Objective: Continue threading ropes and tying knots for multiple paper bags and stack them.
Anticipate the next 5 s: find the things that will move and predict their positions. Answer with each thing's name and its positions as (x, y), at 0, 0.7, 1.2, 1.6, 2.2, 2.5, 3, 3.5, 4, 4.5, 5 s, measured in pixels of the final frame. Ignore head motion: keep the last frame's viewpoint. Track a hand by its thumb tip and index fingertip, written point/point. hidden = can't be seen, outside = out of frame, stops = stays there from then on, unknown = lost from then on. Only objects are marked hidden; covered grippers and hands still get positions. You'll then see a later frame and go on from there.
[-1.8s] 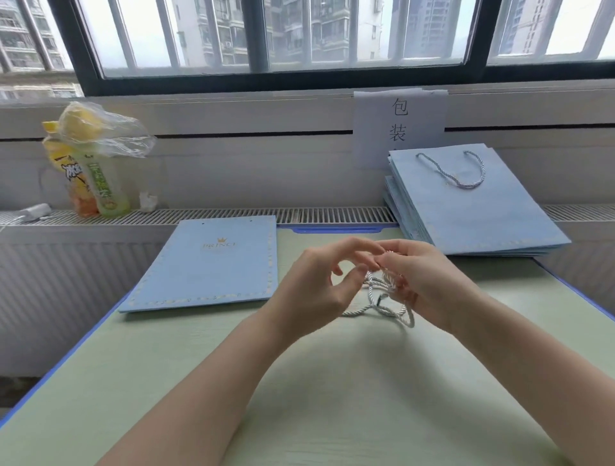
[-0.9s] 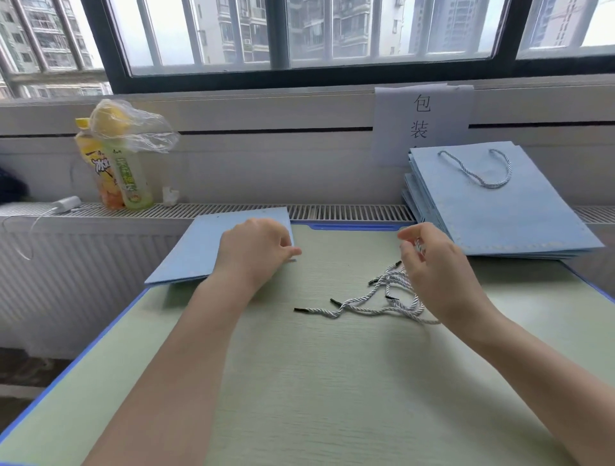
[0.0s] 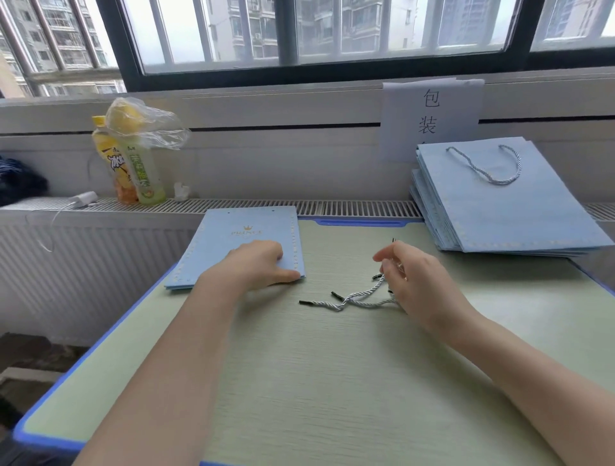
light blue PRINCE paper bag: (242, 244) (360, 164) (394, 286) (382, 328) (390, 349) (392, 360) (389, 358) (386, 354) (384, 357) stops
silver twisted rope handle: (398, 272) (420, 277) (455, 257) (489, 237) (341, 251) (348, 252) (334, 255) (346, 251) (344, 254) (349, 266) (341, 267)
left hand: (298, 271)/(277, 263) (327, 170)/(320, 192) (302, 212)/(274, 191) (302, 238)/(298, 229) (330, 253)/(339, 253) (320, 252)/(335, 247) (309, 247)/(335, 242) (317, 238)/(335, 241) (299, 246)/(316, 253) (302, 249)/(307, 268) (300, 250)/(311, 267)
right hand: (386, 259)/(374, 258) (422, 221)/(385, 235) (443, 244)/(435, 246) (495, 154)/(479, 136) (340, 247)/(336, 253) (355, 245)/(343, 246) (363, 266)/(351, 261) (332, 248)/(329, 248) (324, 250)/(318, 237) (317, 257)/(318, 254) (315, 265)/(322, 264)

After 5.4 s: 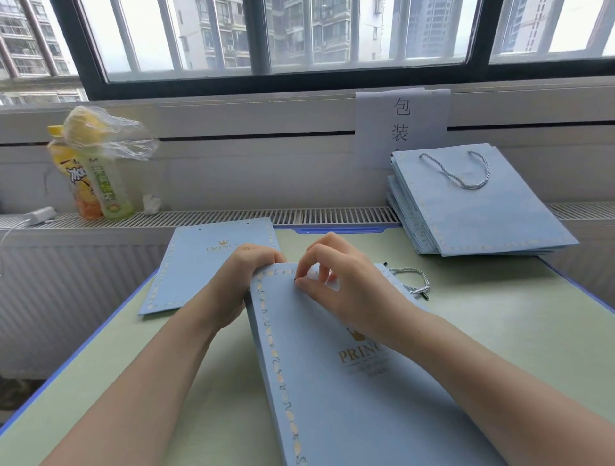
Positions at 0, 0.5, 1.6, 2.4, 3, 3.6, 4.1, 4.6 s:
light blue PRINCE paper bag: (370, 380) (381, 387) (367, 398) (364, 397) (362, 407) stops
silver twisted rope handle: (322, 281) (419, 348) (352, 302) (355, 331) (339, 346) stops
left hand: (279, 270)/(287, 286) (315, 283)/(316, 288) (324, 280)/(308, 268) (317, 273)/(319, 270) (302, 282)/(307, 296) (303, 285)/(314, 298) (306, 276)/(322, 286) (302, 302)/(321, 288)
right hand: (295, 280)/(298, 277) (311, 275)/(308, 280) (341, 253)/(330, 263) (327, 262)/(324, 263) (308, 275)/(313, 275) (309, 267)/(312, 282) (312, 258)/(312, 275) (305, 268)/(307, 266)

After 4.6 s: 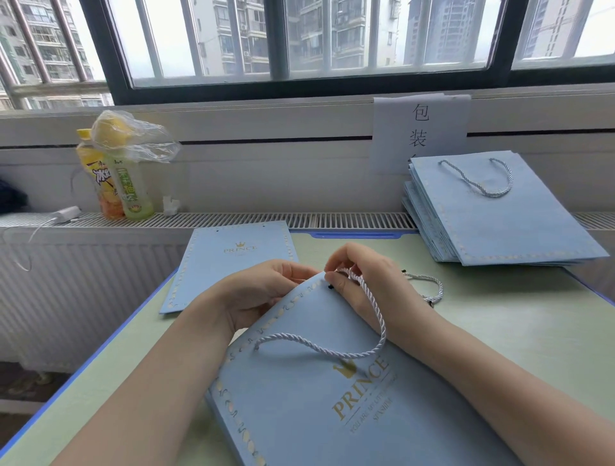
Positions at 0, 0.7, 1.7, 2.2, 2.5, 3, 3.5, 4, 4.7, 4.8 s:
light blue PRINCE paper bag: (380, 411) (400, 380) (290, 176) (273, 228) (289, 243) (294, 258) (327, 291) (381, 401) stops
silver twisted rope handle: (356, 355) (379, 255) (290, 174) hidden hidden hidden hidden hidden hidden hidden
silver twisted rope handle: hidden hidden (353, 319) (353, 319) (353, 319) (386, 289) (442, 195) (359, 262) (395, 251) (375, 287)
left hand: (320, 307)/(340, 294) (321, 274)/(307, 295) (170, 196)/(187, 215) (204, 190)/(258, 196) (253, 233)/(267, 231) (255, 243)/(263, 238) (270, 222)/(292, 229) (320, 269)/(297, 297) (327, 258)/(346, 264) (336, 258)/(339, 262)
right hand: (324, 273)/(326, 271) (403, 209)/(393, 217) (385, 213)/(407, 200) (361, 253)/(324, 237) (384, 272)/(345, 227) (394, 282)/(396, 283) (455, 179)/(436, 182) (378, 238)/(362, 238) (446, 237)/(419, 210) (398, 225)/(377, 217)

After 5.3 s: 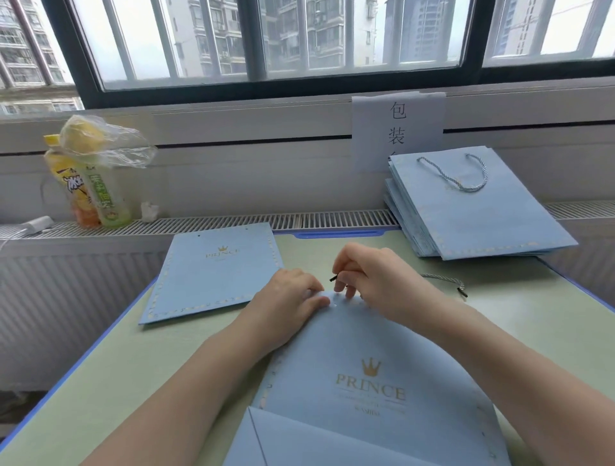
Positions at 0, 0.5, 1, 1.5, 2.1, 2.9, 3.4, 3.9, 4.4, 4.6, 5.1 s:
light blue PRINCE paper bag: (367, 404) (359, 405) (349, 408) (362, 403) (357, 397) (310, 406) (311, 404) (299, 399) (306, 412) (304, 414) (292, 420)
silver twisted rope handle: (338, 278) (323, 292) (333, 286) (335, 283) (309, 304) (317, 255) (355, 289) (346, 304) (329, 316) (330, 327) (322, 312)
left hand: (325, 293)/(322, 287) (309, 273)/(309, 287) (310, 252)/(306, 287) (311, 256)/(291, 301) (296, 255)/(268, 280) (313, 240)/(308, 251) (328, 268)/(332, 292) (309, 278)/(292, 290) (306, 286)/(303, 299) (305, 289)/(301, 302) (299, 276)/(297, 289)
right hand: (341, 272)/(336, 275) (308, 290)/(315, 289) (298, 295)/(304, 273) (304, 295)/(320, 279) (309, 307)/(318, 290) (358, 220)/(349, 221) (364, 226)/(371, 252) (336, 271)/(337, 274) (320, 285)/(312, 289) (327, 296)/(322, 297) (305, 285)/(304, 282)

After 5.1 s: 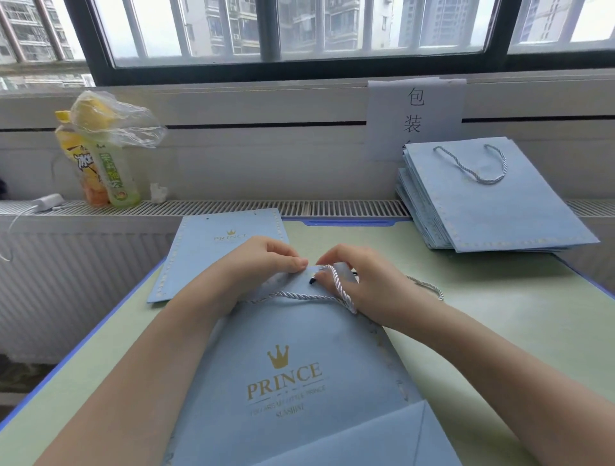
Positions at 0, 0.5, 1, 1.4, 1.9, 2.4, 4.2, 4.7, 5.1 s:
light blue PRINCE paper bag: (298, 404) (318, 415) (324, 417) (332, 411) (364, 349) (376, 339) (332, 223) (321, 197) (328, 168)
silver twisted rope handle: hidden hidden hidden hidden hidden hidden hidden (349, 159) (326, 129)
silver twisted rope handle: (332, 299) (332, 323) (336, 328) (343, 329) (376, 290) (364, 340) (285, 239) (315, 217) (338, 200)
left hand: (310, 262)/(307, 275) (318, 262)/(321, 291) (315, 259)/(320, 296) (320, 256)/(323, 276) (367, 305)/(346, 306) (312, 216)/(310, 212) (221, 216)/(239, 205) (223, 180)/(302, 187) (283, 211)/(296, 198)
right hand: (315, 272)/(314, 268) (317, 263)/(311, 268) (318, 257)/(315, 263) (323, 263)/(326, 269) (393, 221)/(391, 231) (410, 213)/(404, 225) (324, 289)/(345, 303) (392, 207)/(384, 210) (361, 234)/(348, 210)

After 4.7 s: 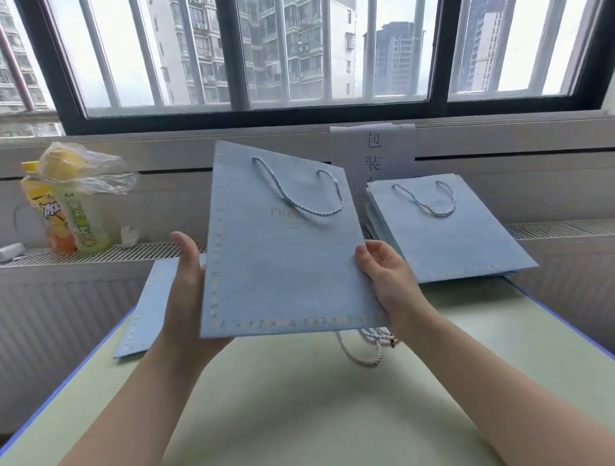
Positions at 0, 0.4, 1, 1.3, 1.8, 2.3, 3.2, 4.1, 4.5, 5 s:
light blue PRINCE paper bag: (283, 245) (289, 218) (379, 194) (441, 192) (443, 210) (444, 221) stops
light blue PRINCE paper bag: (154, 303) (154, 303) (154, 303) (154, 303) (154, 303) (154, 303) (244, 263) (338, 392) (372, 429) (367, 437)
silver twisted rope handle: (307, 209) (286, 183) (357, 174) (431, 174) (438, 194) (436, 203) stops
silver twisted rope handle: (284, 258) (305, 241) (335, 216) hidden hidden hidden hidden hidden hidden hidden
silver twisted rope handle: hidden hidden (383, 330) (383, 330) (383, 330) (383, 330) (387, 301) (410, 269) (321, 298) (318, 318)
left hand: (192, 232)/(268, 234) (252, 256)/(264, 243) (327, 339)/(334, 322) (324, 344)/(332, 329) (326, 343)/(333, 329) (322, 333)/(324, 317) (273, 259)/(262, 283) (266, 270)/(259, 267) (298, 299)/(312, 303) (293, 312)/(307, 317)
right hand: (354, 246)/(347, 248) (324, 275)/(312, 253) (431, 224)/(418, 229) (476, 235)/(457, 242) (459, 248)/(452, 258) (366, 252)/(368, 256) (367, 227)/(349, 243) (398, 219)/(379, 199) (308, 300)/(307, 300) (306, 311)/(306, 313)

